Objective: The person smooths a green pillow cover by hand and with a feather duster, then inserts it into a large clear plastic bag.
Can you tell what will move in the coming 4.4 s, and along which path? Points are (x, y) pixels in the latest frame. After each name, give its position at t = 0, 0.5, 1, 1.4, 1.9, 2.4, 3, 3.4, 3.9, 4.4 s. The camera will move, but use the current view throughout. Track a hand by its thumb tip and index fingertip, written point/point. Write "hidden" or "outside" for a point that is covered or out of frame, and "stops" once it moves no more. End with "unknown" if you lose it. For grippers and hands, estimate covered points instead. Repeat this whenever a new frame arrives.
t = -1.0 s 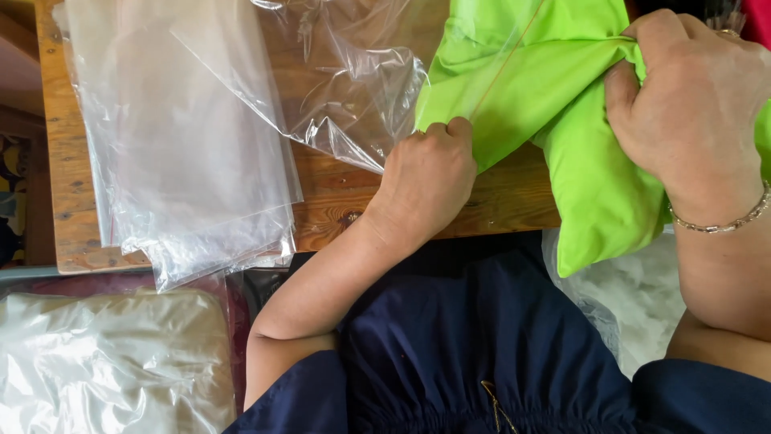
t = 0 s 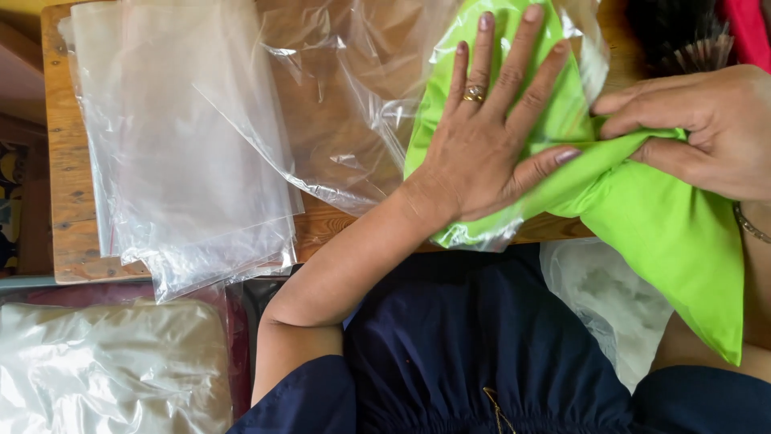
lime green pillow: (590, 157) (578, 133) (568, 102) (571, 118) (568, 112) (573, 123) (586, 125) (560, 123) (571, 126) (576, 115)
large clear plastic bag: (385, 102) (378, 92) (384, 90) (371, 85) (380, 95) (395, 106) (388, 83) (372, 85) (382, 96) (391, 75)
left hand: (574, 149)/(559, 41) (555, 118)/(532, 26) (575, 120)/(564, 31) (539, 96)/(526, 30) (519, 23)/outside (557, 36)/(580, 41) (583, 60)/outside (583, 43)/outside (556, 54)/(584, 53) (606, 59)/(593, 20)
right hand: (630, 140)/(597, 117) (588, 147)/(625, 47) (596, 84)/(588, 59) (601, 165)/outside (644, 95)/(628, 109) (600, 126)/(573, 137) (629, 95)/(637, 84) (595, 125)/(568, 146) (617, 108)/(602, 112) (623, 72)/(620, 32)

